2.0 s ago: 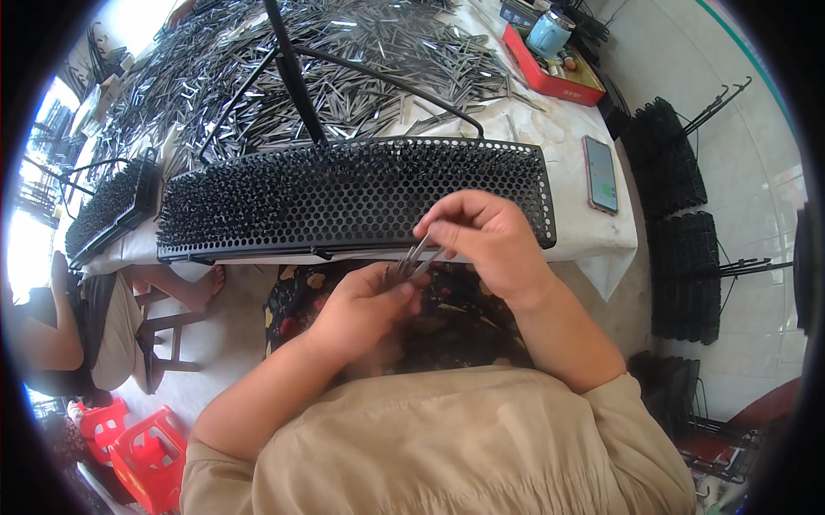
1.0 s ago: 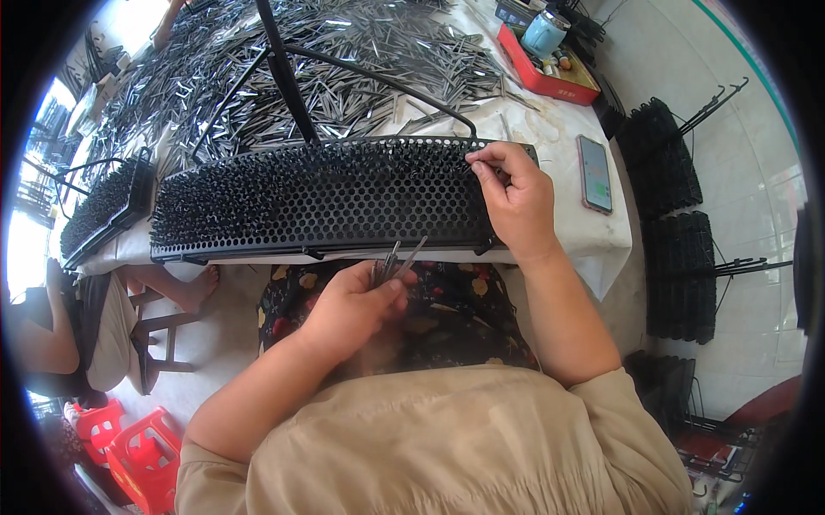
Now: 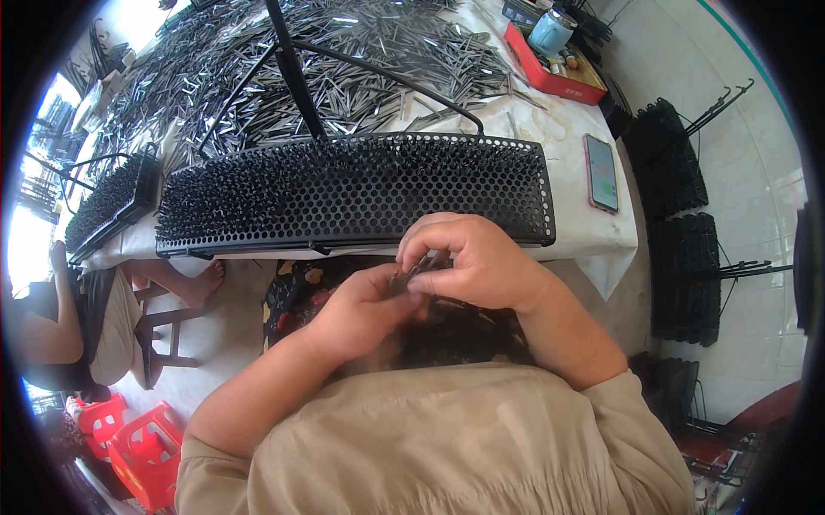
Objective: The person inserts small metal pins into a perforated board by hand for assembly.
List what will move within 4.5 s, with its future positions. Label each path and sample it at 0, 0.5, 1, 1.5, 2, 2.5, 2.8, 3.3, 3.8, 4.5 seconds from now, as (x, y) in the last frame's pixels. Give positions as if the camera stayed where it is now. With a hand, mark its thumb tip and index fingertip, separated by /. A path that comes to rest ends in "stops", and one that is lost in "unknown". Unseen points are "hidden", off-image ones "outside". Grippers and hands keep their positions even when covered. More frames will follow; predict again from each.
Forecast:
bunch of thin metal pins: (405, 277) (414, 273) (397, 257) (399, 257) (400, 257) (402, 257) (401, 259) (404, 257) (394, 271) (390, 262)
few thin metal pins: hidden (435, 232) (512, 163) (510, 154) (509, 154) (510, 155) hidden hidden hidden hidden
small bundle of metal pins: hidden hidden hidden hidden hidden hidden hidden hidden (410, 255) (498, 198)
left hand: (420, 290)/(424, 292) (419, 290)/(433, 287) (403, 275)/(417, 274) (406, 277)/(417, 273) unknown
right hand: (420, 282)/(414, 268) (444, 213)/(444, 193) (522, 161)/(525, 149) (511, 160)/(515, 144) (510, 161)/(512, 140) (514, 162)/(515, 139) (507, 161)/(504, 147) (457, 218)/(454, 184) (415, 254)/(404, 227) (518, 178)/(515, 156)

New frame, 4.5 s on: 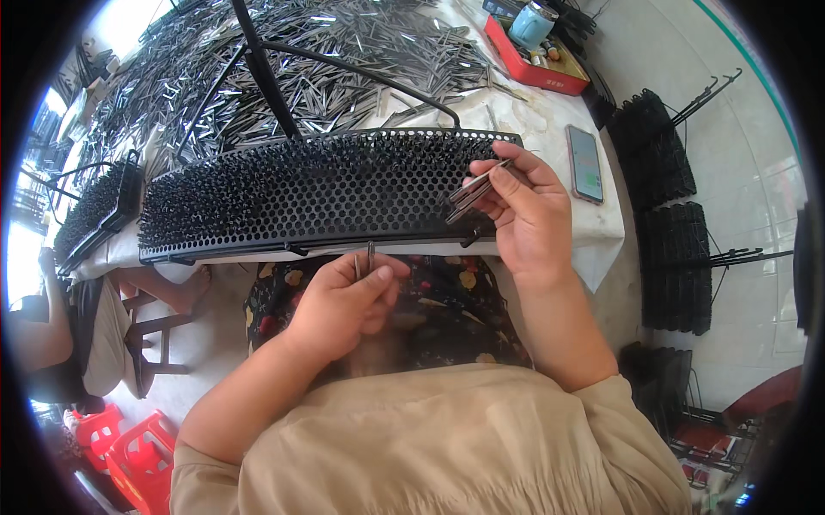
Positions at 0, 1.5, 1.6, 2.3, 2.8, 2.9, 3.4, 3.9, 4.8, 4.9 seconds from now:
small bundle of metal pins: (474, 192) (531, 154) (530, 154) (528, 156) (520, 157) (517, 158) (509, 157) (497, 159) hidden hidden
right hand: (493, 171)/(490, 148) (536, 152)/(540, 135) (535, 152)/(539, 136) (535, 155)/(539, 138) (525, 158)/(528, 141) (521, 161)/(524, 144) (515, 155)/(514, 141) (502, 162)/(502, 146) (510, 164)/(507, 149) (507, 167)/(505, 152)

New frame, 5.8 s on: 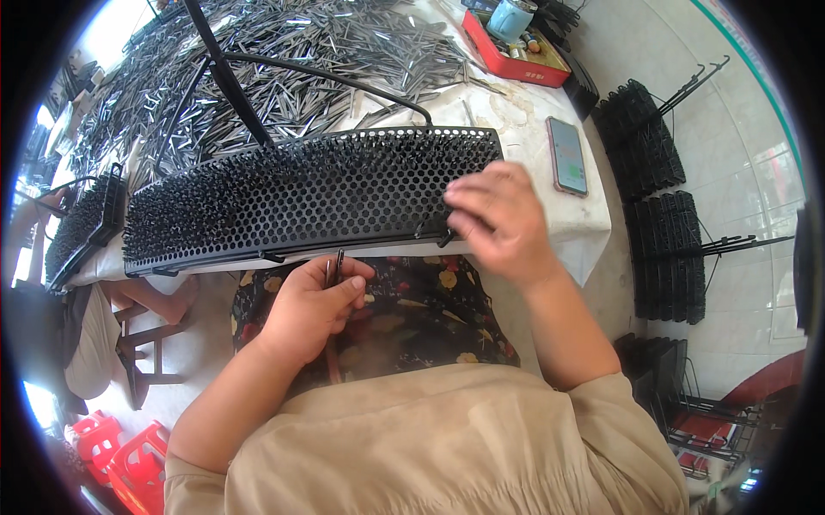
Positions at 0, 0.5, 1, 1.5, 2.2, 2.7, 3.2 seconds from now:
bunch of thin metal pins: (335, 270) (340, 272) (353, 275) (354, 275) (352, 273) (357, 268) (269, 176)
left hand: (361, 281)/(365, 274) (366, 284)/(368, 278) (364, 291)/(379, 277) (364, 289)/(380, 280) (361, 287)/(379, 279) (367, 287)/(386, 286) (341, 286)/(347, 269)
right hand: (458, 216)/(453, 199) (435, 238)/(430, 226) (520, 158)/(527, 152) (519, 155)/(528, 148) (516, 158)/(523, 152) (362, 278)/(353, 266) (259, 179)/(259, 168)

